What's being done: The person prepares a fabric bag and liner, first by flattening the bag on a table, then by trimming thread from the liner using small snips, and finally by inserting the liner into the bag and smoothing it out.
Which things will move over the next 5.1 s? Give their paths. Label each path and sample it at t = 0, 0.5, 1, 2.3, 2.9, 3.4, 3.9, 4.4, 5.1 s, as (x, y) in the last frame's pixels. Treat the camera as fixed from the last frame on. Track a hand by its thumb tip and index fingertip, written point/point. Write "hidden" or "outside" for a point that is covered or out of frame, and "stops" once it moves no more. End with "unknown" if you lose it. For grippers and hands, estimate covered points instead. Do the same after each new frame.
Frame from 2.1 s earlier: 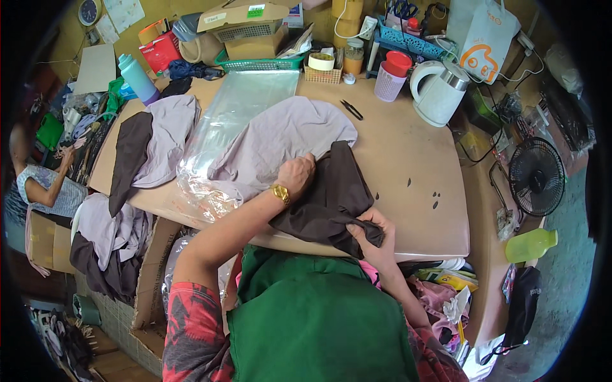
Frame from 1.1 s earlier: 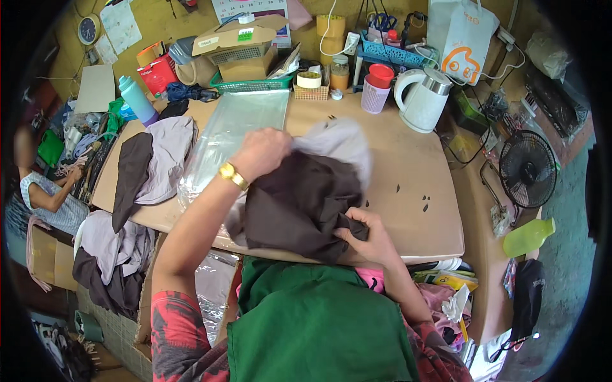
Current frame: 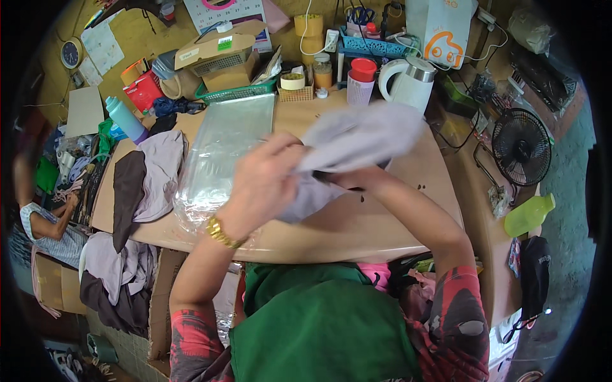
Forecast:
lavender fabric bag with dark brown lining: (349, 148) (279, 153) (324, 71) (325, 189) (322, 181) (318, 182) stops
left hand: (299, 177)/(306, 152) (195, 135)/(238, 116) (226, 141)/(228, 135) (279, 234)/(273, 227) (310, 233)/(313, 203) (297, 227)/(297, 214) (317, 210)/(312, 211) (320, 216)/(313, 212) (318, 212)/(309, 217)
right hand: (314, 186)/(309, 185) (313, 174)/(318, 169) (376, 109)/(384, 97) (406, 197)/(410, 193) (325, 240)/(329, 209) (321, 236)/(328, 208) (319, 241)/(320, 221) stops

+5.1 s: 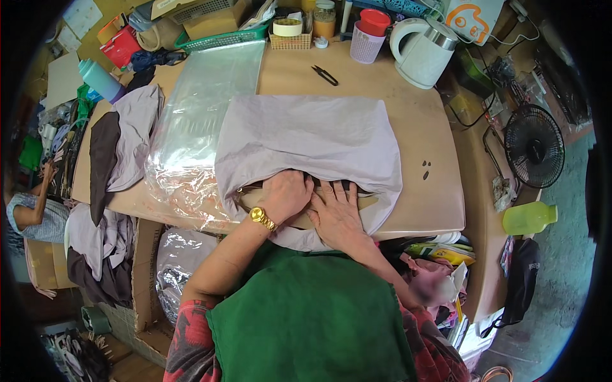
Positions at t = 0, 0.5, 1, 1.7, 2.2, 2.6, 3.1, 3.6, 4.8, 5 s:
lavender fabric bag with dark brown lining: (308, 143) (310, 143) (312, 139) (312, 138) (328, 136) (328, 141) (332, 180) (330, 135) (354, 126) (354, 126)
left hand: (308, 179)/(297, 183) (318, 189)/(312, 187) (328, 141)/(330, 135) (248, 207)/(242, 198) (299, 211)/(293, 215) (287, 218)/(280, 221) (215, 213)/(208, 202) (226, 104)/(221, 104) (309, 175)/(322, 175) (314, 176)/(320, 175)
right hand: (310, 212)/(312, 187) (311, 212)/(318, 184) (310, 213)/(314, 184) (366, 155)/(373, 152) (306, 216)/(311, 208) (326, 196)/(323, 192) (426, 199)/(427, 198) (432, 93)/(433, 90) (325, 183)/(340, 183) (322, 176)/(338, 173)

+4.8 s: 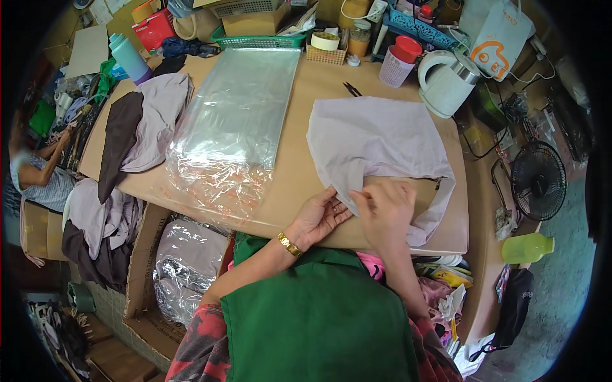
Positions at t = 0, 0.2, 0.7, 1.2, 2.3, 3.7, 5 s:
lavender fabric bag with dark brown lining: (378, 145) (379, 145) (377, 143) (378, 142) (378, 138) (374, 133) (361, 140)
left hand: (333, 185)/(344, 187) (337, 187)/(343, 187) (342, 185)/(346, 190) (349, 195)/(349, 198) (343, 193)/(344, 201) (325, 169)/(335, 168) (348, 205)/(344, 192)
right hand: (353, 194)/(366, 196) (348, 187)/(363, 187) (372, 167)/(376, 169) (373, 165)/(379, 167) (361, 164)/(365, 170) (352, 199)/(374, 191) (358, 190)/(360, 192)

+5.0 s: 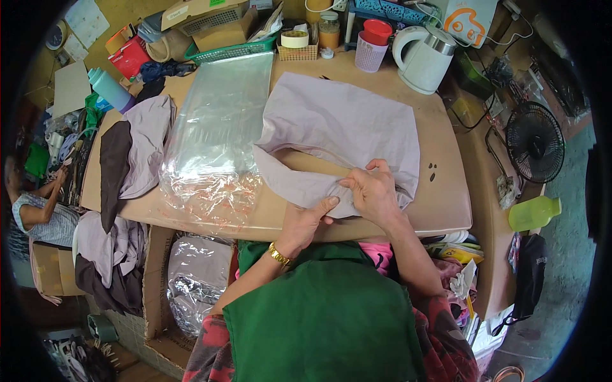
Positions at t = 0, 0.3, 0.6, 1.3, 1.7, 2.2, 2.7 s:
lavender fabric bag with dark brown lining: (339, 132) (340, 133) (346, 132) (319, 130) (324, 131) (344, 130) (340, 158)
left hand: (337, 198)/(332, 186) (317, 240)/(313, 238) (379, 215)/(363, 198) (355, 181)/(339, 182) (359, 179)/(346, 182) (322, 234)/(318, 206) (278, 222)/(268, 218)
right hand: (345, 182)/(348, 183) (365, 171)/(371, 162) (431, 132)/(424, 146) (408, 134)/(396, 147) (369, 178)/(361, 187) (424, 180)/(427, 176) (398, 211)/(410, 198)

